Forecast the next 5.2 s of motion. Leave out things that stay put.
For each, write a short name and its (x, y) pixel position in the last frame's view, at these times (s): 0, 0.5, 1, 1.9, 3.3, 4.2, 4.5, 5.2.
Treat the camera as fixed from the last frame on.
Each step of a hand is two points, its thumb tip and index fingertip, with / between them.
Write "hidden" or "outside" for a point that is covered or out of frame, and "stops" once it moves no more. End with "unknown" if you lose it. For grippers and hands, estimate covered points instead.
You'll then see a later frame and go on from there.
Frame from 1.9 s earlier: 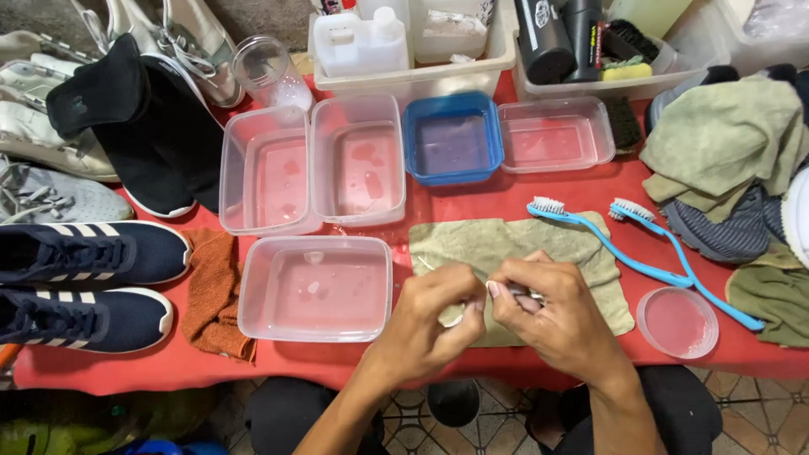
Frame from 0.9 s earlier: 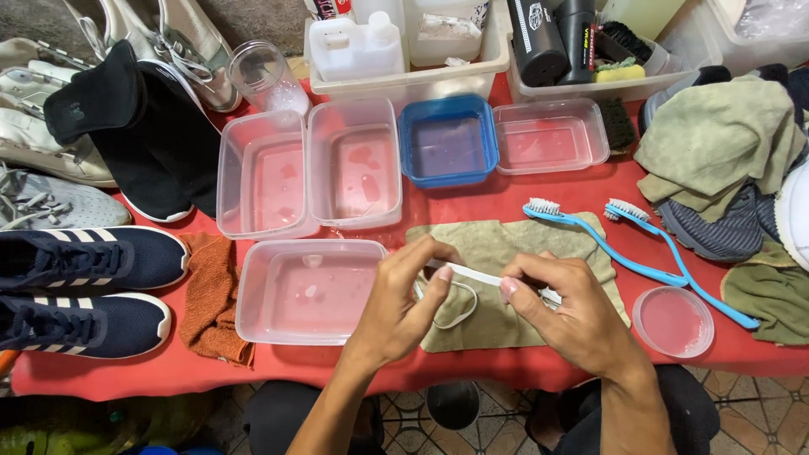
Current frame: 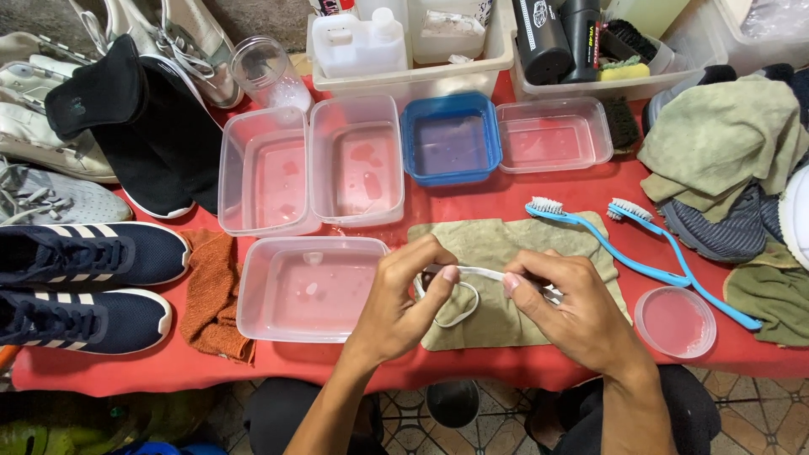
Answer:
white shoelace: (480, 272) (484, 281) (485, 288) (484, 291) (487, 294) (483, 283) (482, 280) (474, 270)
left hand: (455, 266)/(449, 284) (477, 281)/(463, 307) (475, 293)/(470, 310) (475, 293)/(467, 308) (475, 295)/(468, 313) (464, 279)/(460, 298) (458, 277)/(455, 296) (446, 256)/(457, 267)
right hand: (504, 277)/(514, 303) (493, 282)/(495, 305) (486, 286)/(507, 308) (488, 292)/(500, 311) (488, 293)/(501, 314) (496, 285)/(501, 308) (509, 278)/(493, 302) (499, 280)/(505, 303)

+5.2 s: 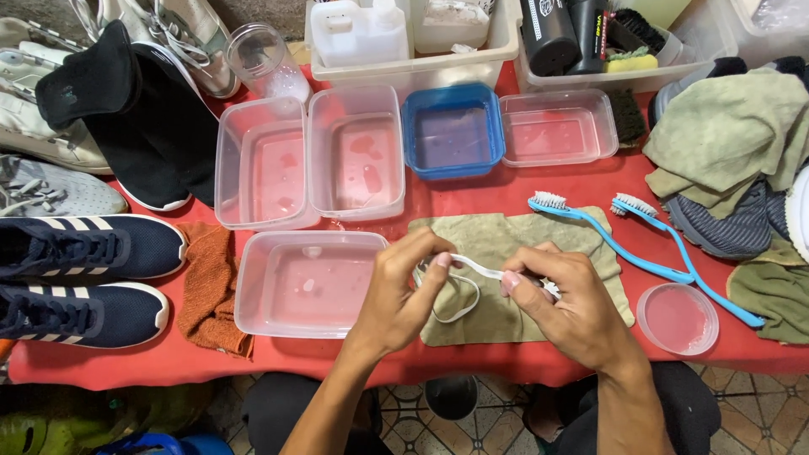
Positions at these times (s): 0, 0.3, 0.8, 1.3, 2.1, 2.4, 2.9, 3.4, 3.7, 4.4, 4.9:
white shoelace: (477, 267) (485, 277) (484, 277) (483, 279) (479, 286) (480, 287) (483, 281) (483, 285) (485, 286) (483, 297) (486, 291)
left hand: (448, 252)/(460, 263) (476, 275)/(479, 290) (476, 287)/(476, 304) (472, 282)/(474, 292) (473, 284)/(473, 300) (474, 283)/(472, 305) (475, 279)/(472, 302) (475, 283)/(474, 303) (481, 290)/(480, 310) (471, 301)/(469, 312) (479, 288)/(475, 302)
right hand: (503, 277)/(509, 301) (495, 275)/(501, 300) (486, 277)/(497, 299) (489, 285)/(495, 297) (485, 286)/(486, 302) (484, 280)/(488, 295) (485, 279)/(483, 292) (486, 278)/(485, 296) (484, 279)/(484, 298) (488, 300)/(488, 308) (492, 287)/(488, 306)

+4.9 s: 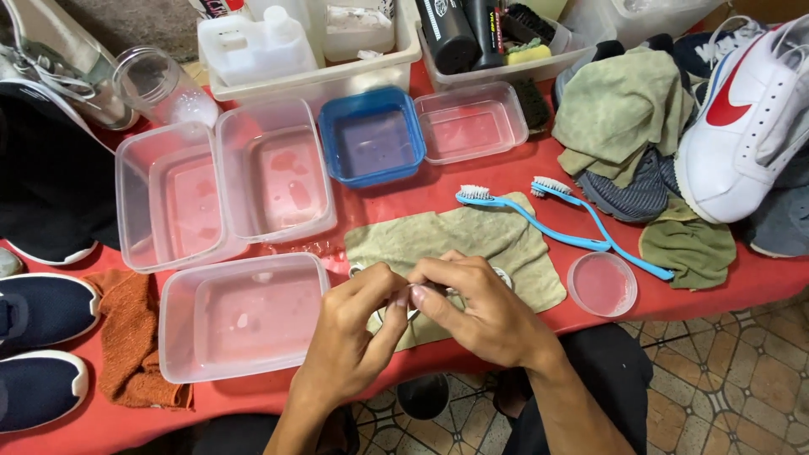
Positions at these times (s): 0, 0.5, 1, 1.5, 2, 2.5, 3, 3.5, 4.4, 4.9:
white shoelace: (410, 296) (404, 275) (408, 278) (408, 286) (397, 279) (406, 280) (402, 295) (393, 290) (407, 301) (402, 302)
left hand: (401, 294)/(400, 309) (368, 272)/(368, 292) (370, 285)/(385, 291) (394, 291)/(405, 302) (363, 276)/(358, 301) (376, 281)/(376, 310) (394, 286)/(382, 310) (387, 291)/(386, 304) (395, 314)/(396, 332) (393, 312)/(392, 331)
right hand: (413, 292)/(416, 311) (443, 279)/(441, 302) (445, 264)/(444, 294) (423, 284)/(426, 305) (426, 281)/(435, 304) (431, 279)/(427, 296) (406, 297)/(422, 316) (399, 291)/(405, 309) (413, 292)/(422, 306) (404, 299)/(420, 317)

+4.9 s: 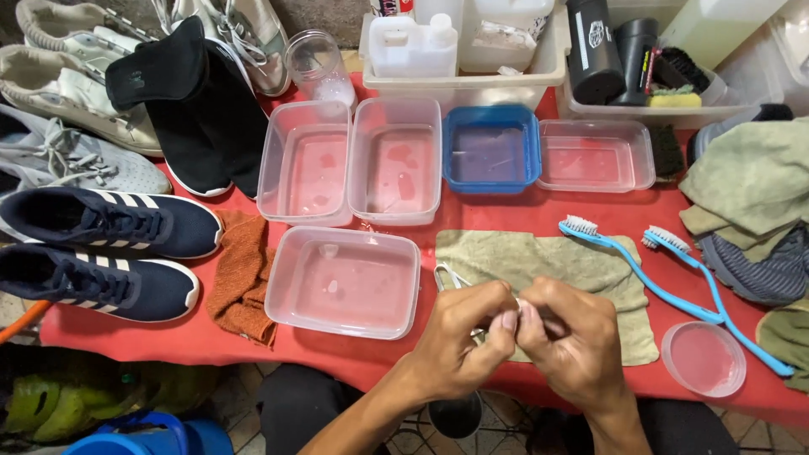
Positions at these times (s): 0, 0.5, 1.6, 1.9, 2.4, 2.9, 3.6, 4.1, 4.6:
white shoelace: (517, 307) (511, 311) (519, 325) (526, 318) (520, 317) (520, 288) (521, 298) (518, 293) (516, 304)
left hand: (513, 313)/(503, 331) (502, 304)/(496, 322) (514, 317)/(500, 336) (518, 326)/(524, 339) (510, 321)/(502, 336) (500, 286)/(492, 305) (518, 295)/(512, 309) (503, 287)/(499, 306) (512, 305)/(506, 316)
right hand: (519, 305)/(526, 327) (520, 323)/(520, 338) (523, 327)/(522, 342) (519, 319)/(518, 327) (522, 312)/(521, 328) (552, 289)/(547, 313) (526, 298)/(528, 318) (535, 299)/(535, 319) (521, 310)/(524, 329)

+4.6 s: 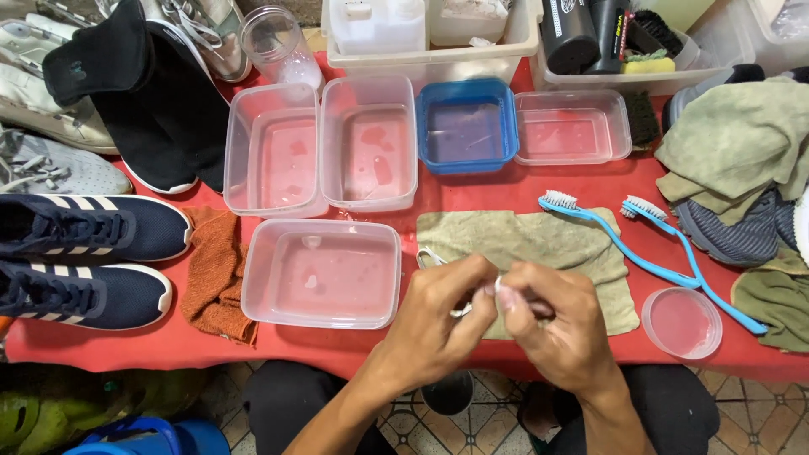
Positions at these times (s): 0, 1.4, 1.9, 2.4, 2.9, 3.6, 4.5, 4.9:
left hand: (492, 289)/(486, 301) (491, 290)/(486, 307) (486, 297)/(487, 316) (492, 301)/(486, 310) (483, 300)/(483, 311) (493, 310)/(487, 322) (479, 278)/(476, 291) (469, 267)/(468, 286)
right hand: (502, 293)/(507, 312) (500, 275)/(502, 297) (505, 296)/(510, 316) (497, 313)/(501, 322) (497, 302)/(512, 327) (509, 297)/(505, 310) (503, 290)/(500, 312) (520, 281)/(520, 301)

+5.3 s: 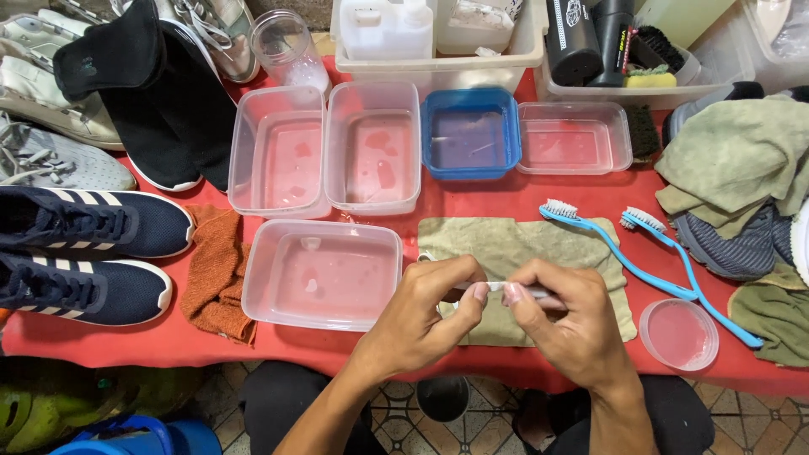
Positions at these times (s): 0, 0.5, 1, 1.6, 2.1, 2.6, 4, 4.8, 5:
white shoelace: (496, 286) (492, 289) (492, 301) (492, 301) (490, 299) (493, 301) (496, 310) stops
left hand: (483, 285)/(475, 307) (485, 298)/(475, 313) (484, 303)/(476, 313) (480, 307)/(468, 320) (484, 305)/(463, 320) (486, 308)/(468, 325) (487, 320)/(473, 339) stops
right hand: (507, 292)/(512, 310) (498, 302)/(491, 308) (498, 308)/(507, 326) (497, 306)/(505, 326) (496, 305)/(505, 328) (495, 311)/(503, 330) (506, 321)/(512, 342) (507, 332)/(518, 353) (509, 342)/(507, 353)

